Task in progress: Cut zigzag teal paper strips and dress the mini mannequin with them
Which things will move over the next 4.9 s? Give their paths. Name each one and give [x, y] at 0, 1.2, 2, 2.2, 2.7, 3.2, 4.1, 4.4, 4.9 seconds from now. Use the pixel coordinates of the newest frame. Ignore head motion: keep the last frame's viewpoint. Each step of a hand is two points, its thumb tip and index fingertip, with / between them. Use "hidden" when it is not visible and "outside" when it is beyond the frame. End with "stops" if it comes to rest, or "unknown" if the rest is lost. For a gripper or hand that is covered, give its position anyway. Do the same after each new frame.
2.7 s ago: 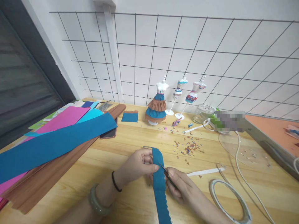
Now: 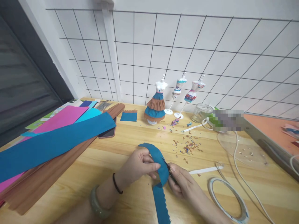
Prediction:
teal paper strip with zigzag edge: [164, 177] [166, 175] [165, 176] [162, 177] [159, 177] [158, 180] [158, 182] stops
black and yellow thread snips: [171, 172] [172, 169] [174, 166] [172, 169] [171, 170] [168, 175] [168, 178] stops
left hand: [163, 167]/[162, 163] [163, 159]/[164, 163] [161, 158]/[161, 161] [161, 160]/[160, 159] [160, 160]/[158, 156] [161, 169]/[159, 158] [162, 172]/[161, 162] stops
right hand: [170, 164]/[173, 184] [171, 162]/[175, 180] [177, 160]/[167, 169] [163, 170]/[163, 177] [172, 160]/[163, 169] [168, 167]/[166, 181] [166, 168]/[167, 185] [167, 168]/[165, 186] [167, 168]/[165, 186]

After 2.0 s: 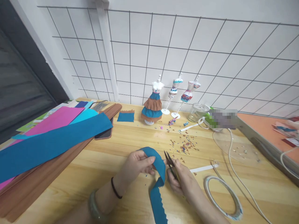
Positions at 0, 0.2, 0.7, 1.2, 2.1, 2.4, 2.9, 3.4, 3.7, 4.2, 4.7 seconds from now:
teal paper strip with zigzag edge: [162, 176] [159, 178] [156, 178] [155, 180] [155, 183] [155, 183] [155, 183] [155, 183] [157, 183] [159, 182] [155, 182]
black and yellow thread snips: [171, 166] [169, 169] [168, 170] [165, 175] [165, 178] [165, 178] [165, 178] [165, 178] [165, 176] stops
left hand: [157, 158]/[158, 161] [158, 160]/[157, 160] [157, 161]/[155, 156] [158, 170]/[156, 159] [159, 172]/[157, 162] [159, 172]/[159, 164] [159, 172]/[158, 165] [159, 172]/[159, 164] [160, 170]/[158, 164] [159, 168]/[158, 163] [158, 167]/[158, 162]
right hand: [173, 159]/[164, 169] [160, 170]/[160, 178] [169, 160]/[160, 170] [164, 168]/[163, 182] [163, 169]/[164, 185] [163, 168]/[162, 186] [163, 168]/[162, 186] [163, 168]/[163, 187] [164, 168]/[161, 186] [164, 166]/[166, 187] [164, 166]/[163, 184]

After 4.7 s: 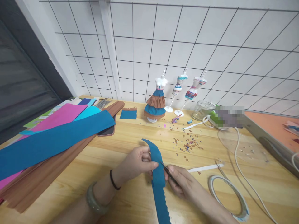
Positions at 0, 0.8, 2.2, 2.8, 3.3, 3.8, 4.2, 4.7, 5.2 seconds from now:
teal paper strip with zigzag edge: [158, 179] [157, 180] [165, 177] [166, 177] [166, 176] [167, 176] [167, 175] [161, 175] [161, 183]
black and yellow thread snips: [169, 173] [167, 175] [171, 171] [171, 171] [172, 170] [172, 168] [172, 163] [170, 167] [168, 170]
left hand: [161, 165]/[161, 160] [162, 168]/[162, 161] [163, 164]/[163, 162] [164, 162]/[161, 162] [166, 161]/[163, 162] [165, 160]/[164, 161] [164, 159]/[163, 160] [159, 157]/[157, 152] [161, 167]/[159, 153]
right hand: [167, 164]/[166, 181] [168, 166]/[165, 184] [169, 162]/[173, 181] [169, 162]/[173, 181] [170, 159]/[175, 180] [171, 159]/[176, 179] [175, 157]/[178, 177] [161, 171]/[166, 179] [168, 164]/[167, 180]

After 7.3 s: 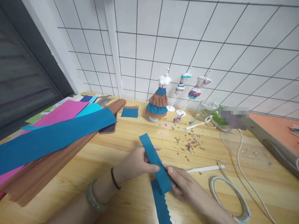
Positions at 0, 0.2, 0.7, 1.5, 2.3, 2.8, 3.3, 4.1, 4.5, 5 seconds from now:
teal paper strip with zigzag edge: [164, 183] [165, 183] [162, 183] [168, 179] [170, 178] [162, 181] [164, 184] [161, 188] stops
black and yellow thread snips: [169, 174] [169, 173] [169, 175] [171, 172] [170, 164] [170, 167] [168, 174] [168, 179] [168, 178] [167, 176]
left hand: [162, 171]/[161, 151] [162, 169]/[160, 149] [162, 168]/[160, 150] [162, 168]/[156, 144] [161, 169]/[156, 144] [162, 160]/[159, 148] [161, 170]/[160, 150] [160, 176]/[163, 159] [161, 174]/[161, 160] [161, 172]/[160, 156]
right hand: [165, 166]/[173, 184] [166, 165]/[172, 183] [166, 166]/[174, 185] [168, 163]/[174, 183] [172, 160]/[178, 179] [163, 170]/[166, 178] [166, 166]/[171, 186] [165, 169]/[172, 189] [165, 169]/[172, 188] [166, 166]/[168, 186]

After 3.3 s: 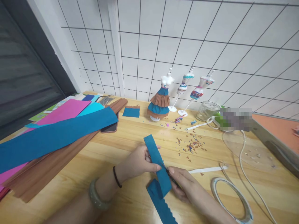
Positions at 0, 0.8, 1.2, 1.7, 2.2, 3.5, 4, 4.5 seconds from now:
teal paper strip with zigzag edge: [165, 184] [162, 188] [163, 188] [164, 187] [163, 186] [172, 179] [172, 179] [164, 184]
black and yellow thread snips: [170, 174] [169, 179] [169, 178] [169, 176] [169, 176] [171, 166] [174, 162] [171, 168]
left hand: [162, 170]/[161, 150] [162, 176]/[164, 159] [162, 174]/[163, 160] [162, 172]/[162, 156] [164, 166]/[162, 162] [165, 165]/[164, 157] [164, 162]/[163, 159] [162, 159]/[162, 160]
right hand: [168, 166]/[173, 186] [167, 169]/[173, 189] [167, 169]/[173, 188] [168, 167]/[170, 186] [167, 166]/[161, 181] [171, 161]/[174, 181] [177, 157]/[172, 172] [165, 172]/[164, 179]

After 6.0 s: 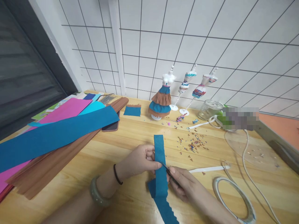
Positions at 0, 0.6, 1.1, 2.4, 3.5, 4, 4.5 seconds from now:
teal paper strip with zigzag edge: [161, 187] [164, 186] [164, 186] [174, 180] [162, 186] stops
black and yellow thread snips: [170, 174] [171, 173] [171, 173] [171, 163] [170, 173] [169, 174] [169, 175]

